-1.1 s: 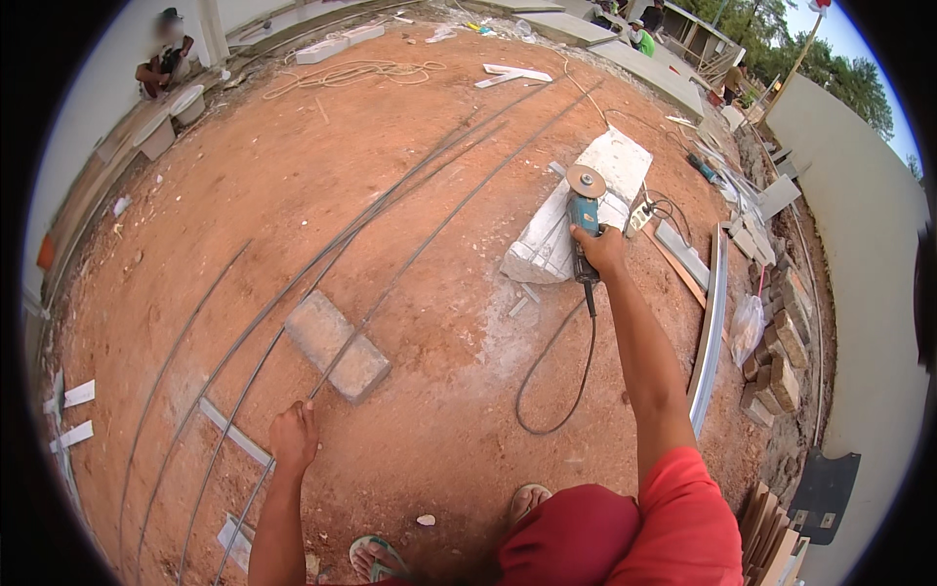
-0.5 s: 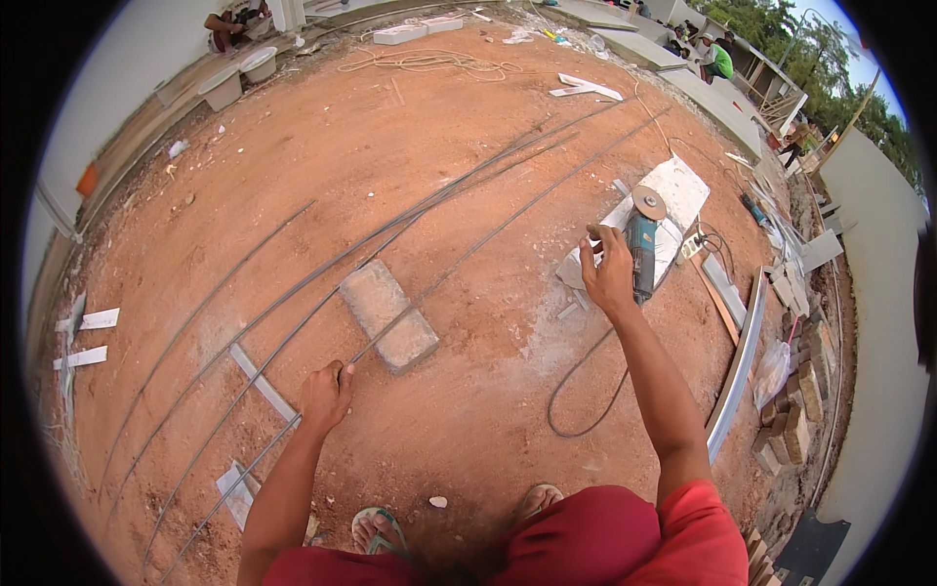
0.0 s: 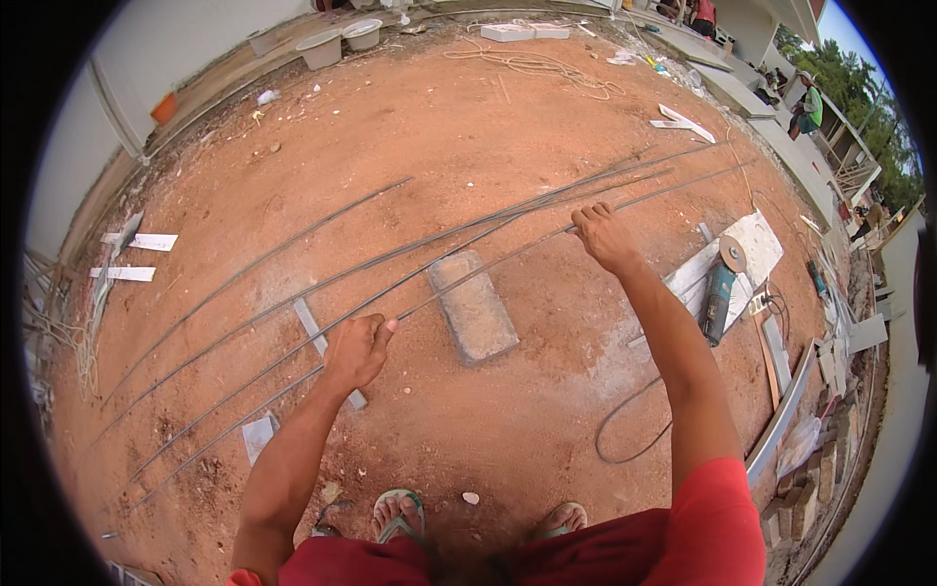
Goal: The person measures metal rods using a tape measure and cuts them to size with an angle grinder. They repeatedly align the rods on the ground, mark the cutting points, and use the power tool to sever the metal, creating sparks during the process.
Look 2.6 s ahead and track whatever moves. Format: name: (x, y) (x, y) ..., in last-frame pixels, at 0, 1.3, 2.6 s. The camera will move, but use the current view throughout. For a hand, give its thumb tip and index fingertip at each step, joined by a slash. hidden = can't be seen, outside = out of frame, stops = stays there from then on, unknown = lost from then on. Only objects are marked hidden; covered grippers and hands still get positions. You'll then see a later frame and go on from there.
long thin steel rebar rod: (404, 315) (192, 268) (399, 347)
left hand: (392, 322)/(376, 338) (226, 197)/(215, 236) (318, 402)/(297, 424)
right hand: (571, 230)/(576, 218) (538, 66)/(536, 44) (494, 305)/(518, 291)

